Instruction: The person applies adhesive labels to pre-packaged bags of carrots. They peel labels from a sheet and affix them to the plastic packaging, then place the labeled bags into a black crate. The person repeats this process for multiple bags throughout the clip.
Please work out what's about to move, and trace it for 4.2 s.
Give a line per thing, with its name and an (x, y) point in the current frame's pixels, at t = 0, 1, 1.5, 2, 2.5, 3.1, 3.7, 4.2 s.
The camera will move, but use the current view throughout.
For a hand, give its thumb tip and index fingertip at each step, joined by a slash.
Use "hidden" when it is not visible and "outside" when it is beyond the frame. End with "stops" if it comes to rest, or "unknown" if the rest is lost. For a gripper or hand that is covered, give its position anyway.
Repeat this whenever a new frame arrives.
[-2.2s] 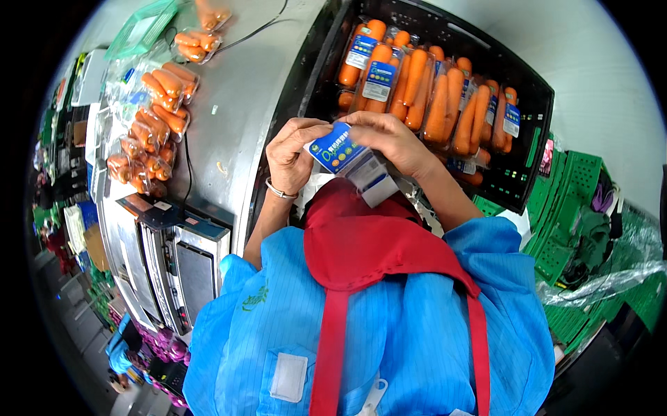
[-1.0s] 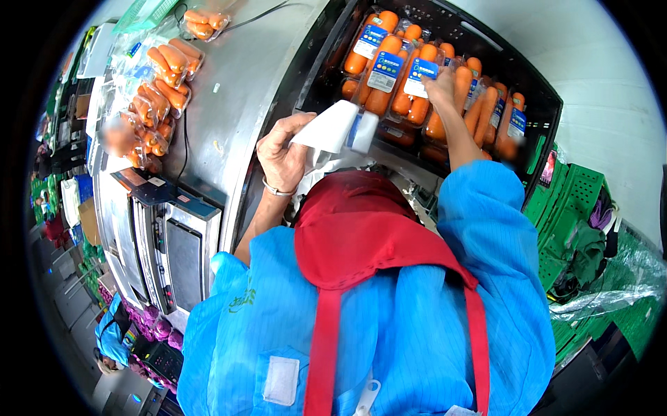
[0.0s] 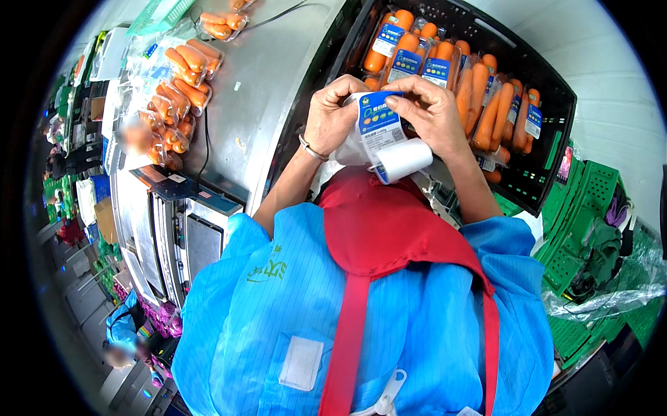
white label backing strip: (365, 140) (369, 114) (380, 97) (388, 113) (412, 160) (396, 177) (438, 185) (359, 188)
blue product label: (379, 121) (470, 100) stops
blue product label: hidden hidden (389, 124) (402, 126) (424, 161) (509, 115) (457, 133) (507, 120)
left hand: (373, 101)/(369, 101) (360, 110)/(369, 97) (374, 92)/(374, 74) (391, 107)/(391, 103) (414, 145)/(405, 137) (369, 171)/(364, 167) (433, 172)/(438, 167) (341, 184)/(342, 180)
right hand: (389, 102)/(388, 96) (469, 98)/(485, 80) (397, 117)/(392, 100) (413, 115)/(417, 89) (442, 149)/(441, 141) (510, 116)/(516, 110) (460, 134)/(468, 112) (509, 122)/(517, 114)

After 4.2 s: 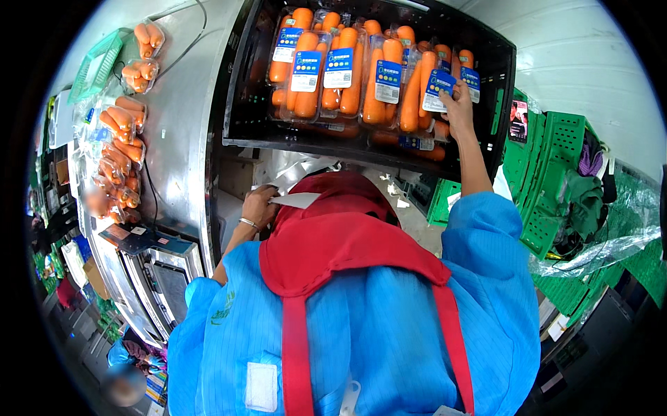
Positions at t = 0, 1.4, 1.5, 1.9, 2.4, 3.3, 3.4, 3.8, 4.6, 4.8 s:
white label backing strip: (296, 200) (268, 195) (266, 196) (273, 195) (281, 173) hidden hidden hidden hidden hidden
white sheet of small green stickers: (500, 187) (500, 187) (500, 187) (500, 187) (500, 187) (500, 187) (500, 187) (499, 207) (517, 230) (531, 262)
left hand: (277, 201)/(278, 195) (254, 196)/(258, 188) (252, 200)/(256, 192) (256, 197)/(260, 187) (263, 178)/(267, 168) (279, 183)/(285, 166) (278, 186)/(283, 170) (322, 192)/(330, 176) (472, 211)/(489, 194) (528, 233)/(566, 220)
right hand: (440, 92)/(450, 80) (405, 120)/(415, 100) (410, 103)/(418, 82) (375, 87)/(395, 63) (336, 89)/(352, 63) (404, 83)/(429, 70) (402, 83)/(428, 70) (505, 197)/(506, 196) (510, 245)/(510, 243) (531, 271)/(533, 266)

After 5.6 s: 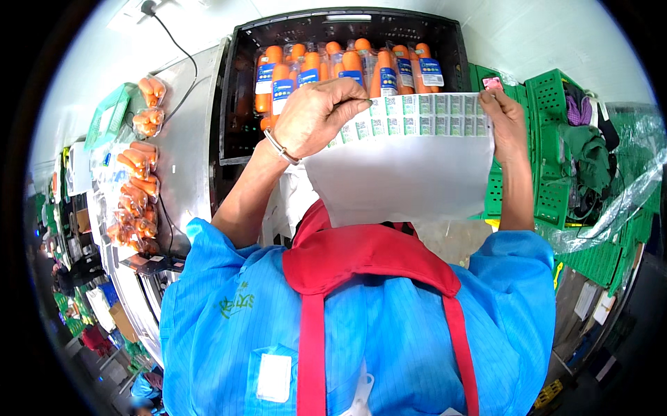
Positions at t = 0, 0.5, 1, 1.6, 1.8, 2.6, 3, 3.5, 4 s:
white sheet of small green stickers: (404, 156) (368, 156) (344, 161) (310, 166) (307, 167) (292, 173) (261, 178) (237, 190) (240, 191)
left hand: (363, 111)/(359, 104) (332, 129)/(321, 124) (319, 129)/(302, 128) (306, 128)/(299, 125) (307, 124)/(299, 122) (307, 120)/(308, 126) (241, 149)/(242, 155) (212, 174)/(214, 180) (222, 172)/(224, 178)
right hand: (483, 94)/(478, 102) (438, 96)/(433, 106) (405, 97)/(410, 94) (341, 102)/(335, 92) (324, 110)/(320, 105) (322, 133)/(321, 131) (307, 65)/(307, 66) (327, 61)/(326, 59) (303, 70)/(316, 67)

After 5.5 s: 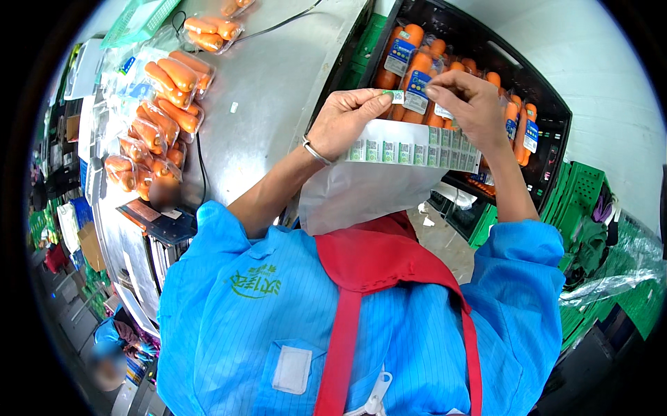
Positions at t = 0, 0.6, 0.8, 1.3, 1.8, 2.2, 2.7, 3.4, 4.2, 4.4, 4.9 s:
white sheet of small green stickers: (384, 172) (372, 183) (371, 187) (376, 186) (379, 186) (375, 186) (380, 186) (387, 193) (392, 197) (393, 197) (407, 201)
small green sticker: (394, 97) (453, 75) (441, 67) (435, 64) (439, 65) (433, 63) (431, 69) stops
left hand: (387, 99)/(397, 107) (389, 128)/(394, 119) (380, 135)/(385, 131) (379, 136)/(382, 134) (381, 138)/(383, 136) (378, 139)/(380, 135) (376, 137)/(380, 134) (388, 144)/(389, 140) (391, 148)/(393, 144) (395, 148)/(398, 144) (409, 154)/(409, 150)
right hand: (426, 95)/(429, 91) (450, 80)/(447, 80) (438, 69)/(439, 71) (427, 72)/(433, 73) (430, 70)/(433, 72) (420, 68)/(427, 71) (484, 69)/(480, 75) (457, 75)/(462, 74) (459, 90)/(455, 80) (490, 91)/(486, 87) (482, 93)/(481, 79)

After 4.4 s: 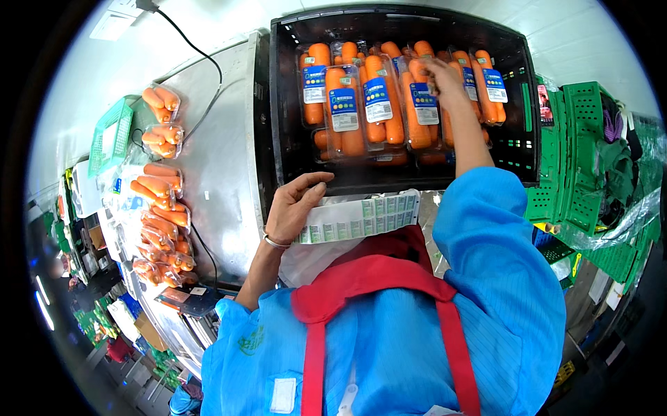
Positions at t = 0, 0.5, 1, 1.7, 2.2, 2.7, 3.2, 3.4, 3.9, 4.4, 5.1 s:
white sheet of small green stickers: (344, 231) (360, 229) (361, 229) (383, 205) (388, 204) (394, 191) (397, 192) (402, 194) (402, 195) (477, 187) (524, 193)
left hand: (324, 186)/(332, 177) (340, 185)/(345, 177) (341, 186)/(346, 177) (363, 153)/(358, 136) (375, 147)/(367, 151) (366, 158)/(357, 161) (368, 165)/(361, 170) (374, 166)/(367, 171) (369, 180)/(362, 186) (452, 173)/(445, 169) (433, 136)/(419, 102)
right hand: (424, 65)/(419, 62) (420, 70)/(411, 56) (420, 73)/(428, 57) (405, 164)/(402, 156) (406, 153)/(402, 149) (473, 75)/(474, 75) (450, 77)/(450, 79) (449, 75)/(453, 75) (452, 85)/(447, 75) (521, 126)/(497, 111) (548, 211)/(544, 206)

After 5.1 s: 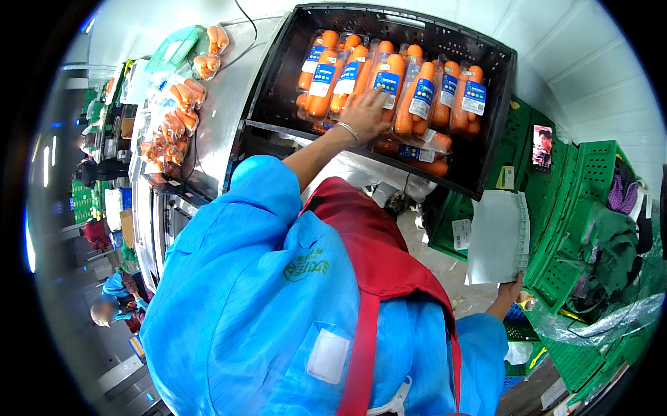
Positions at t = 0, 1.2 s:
white sheet of small green stickers: (497, 237) (501, 200)
left hand: (391, 123)/(387, 91) (358, 87)/(353, 59)
right hand: (521, 271)/(519, 266) (421, 95)/(443, 87)

